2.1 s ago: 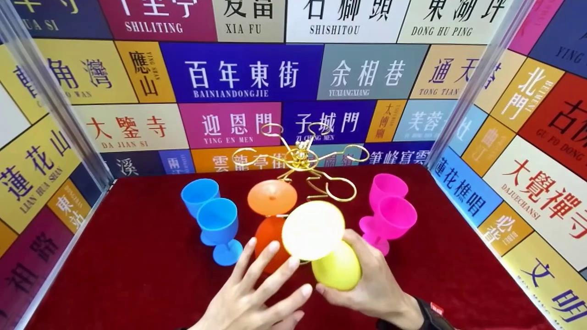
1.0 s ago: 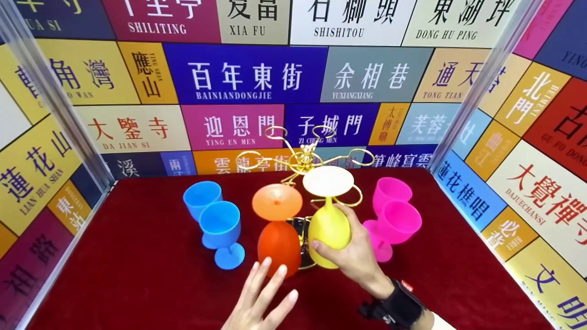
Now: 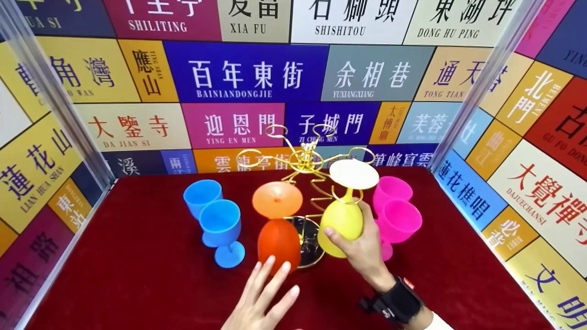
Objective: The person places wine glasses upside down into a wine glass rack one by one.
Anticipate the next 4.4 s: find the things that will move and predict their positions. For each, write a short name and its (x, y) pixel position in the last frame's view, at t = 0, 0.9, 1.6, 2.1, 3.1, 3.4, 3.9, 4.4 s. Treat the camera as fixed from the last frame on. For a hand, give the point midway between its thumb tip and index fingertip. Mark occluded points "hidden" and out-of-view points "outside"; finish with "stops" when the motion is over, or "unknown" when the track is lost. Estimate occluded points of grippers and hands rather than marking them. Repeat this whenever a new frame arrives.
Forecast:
yellow plastic wine glass: (344, 213) (347, 227) stops
left hand: (305, 304) (297, 300) (298, 300) (298, 299) (254, 277) (221, 245) (215, 225) (221, 218)
right hand: (342, 210) (346, 222) (350, 224) (369, 241) (357, 294) (358, 294) (358, 291) (354, 296)

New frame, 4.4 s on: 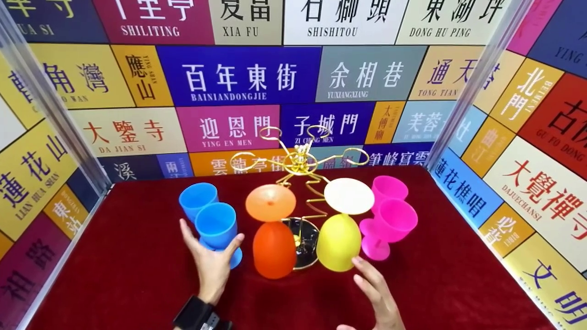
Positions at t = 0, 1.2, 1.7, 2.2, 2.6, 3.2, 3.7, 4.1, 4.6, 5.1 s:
blue plastic wine glass: (218, 233) (210, 240) stops
left hand: (217, 221) (218, 228) (220, 231) (209, 244) (232, 273) (259, 292) (263, 295) (267, 298) stops
right hand: (349, 296) (345, 296) (366, 282) (377, 209) (347, 145) (316, 143) (306, 143) (304, 148) (305, 152) (309, 147)

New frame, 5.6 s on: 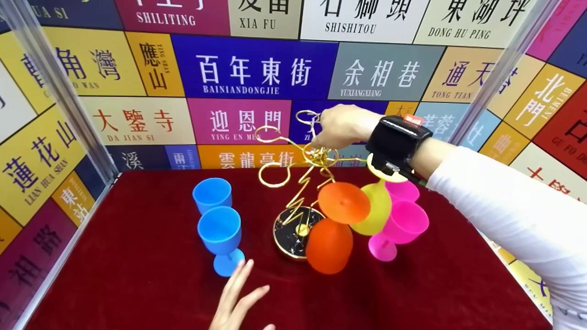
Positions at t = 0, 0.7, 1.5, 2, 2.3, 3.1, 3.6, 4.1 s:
yellow plastic wine glass: (374, 202) (361, 184) (341, 163) (327, 160) (324, 158) (330, 151) stops
left hand: (278, 301) (275, 302) (274, 300) (273, 299) (273, 299) (284, 297) (288, 296) (275, 274)
right hand: (327, 138) (340, 143) (331, 140) (328, 138) (325, 134) (326, 120) (365, 213) (350, 272)

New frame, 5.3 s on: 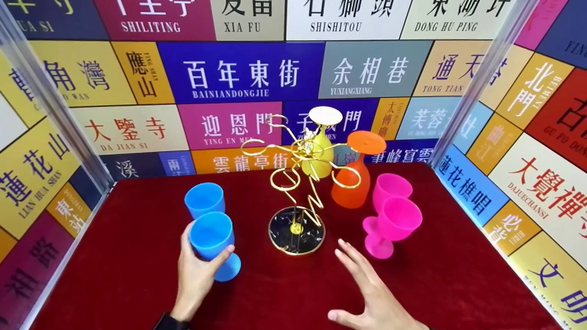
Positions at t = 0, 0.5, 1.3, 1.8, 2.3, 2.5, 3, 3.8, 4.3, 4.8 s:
blue plastic wine glass: (214, 243) (233, 250) (275, 264) (294, 273) (294, 275) (293, 275) (294, 276) (303, 272) stops
left hand: (220, 229) (241, 235) (283, 249) (300, 259) (300, 259) (298, 260) (291, 259) (276, 264) (284, 271) (293, 272)
right hand: (338, 277) (338, 274) (326, 277) (312, 292) (318, 298) (323, 300) (326, 296) (345, 278) (355, 272) (362, 261)

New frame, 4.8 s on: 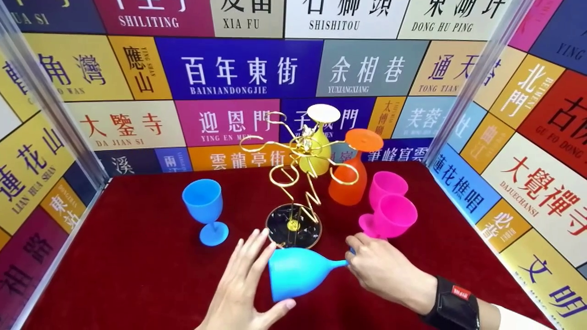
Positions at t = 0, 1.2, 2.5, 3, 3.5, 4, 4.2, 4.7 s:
blue plastic wine glass: (303, 271) (300, 278) (291, 265) (286, 259) (280, 254) (286, 254) (288, 257) (296, 250)
left hand: (291, 267) (307, 273) (299, 261) (294, 255) (289, 251) (293, 251) (295, 251) (296, 245)
right hand: (359, 256) (347, 250) (317, 243) (334, 234) (337, 235) (315, 249) (312, 251) (307, 250)

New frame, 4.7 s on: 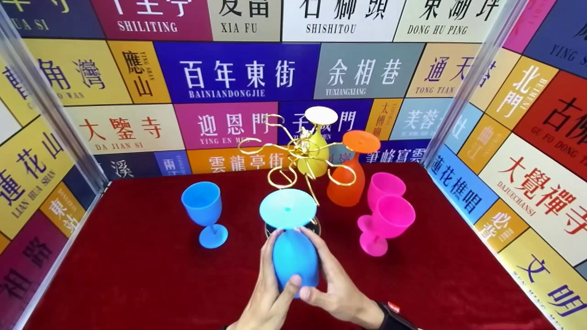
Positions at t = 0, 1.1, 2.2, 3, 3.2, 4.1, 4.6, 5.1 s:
blue plastic wine glass: (294, 251) (303, 245) (318, 199) (327, 196) (330, 197) (347, 208) (343, 213) (339, 212)
left hand: (294, 246) (284, 247) (267, 248) stops
right hand: (306, 251) (302, 246) (320, 198) (328, 193) (333, 193) (349, 206) (347, 211) (353, 212)

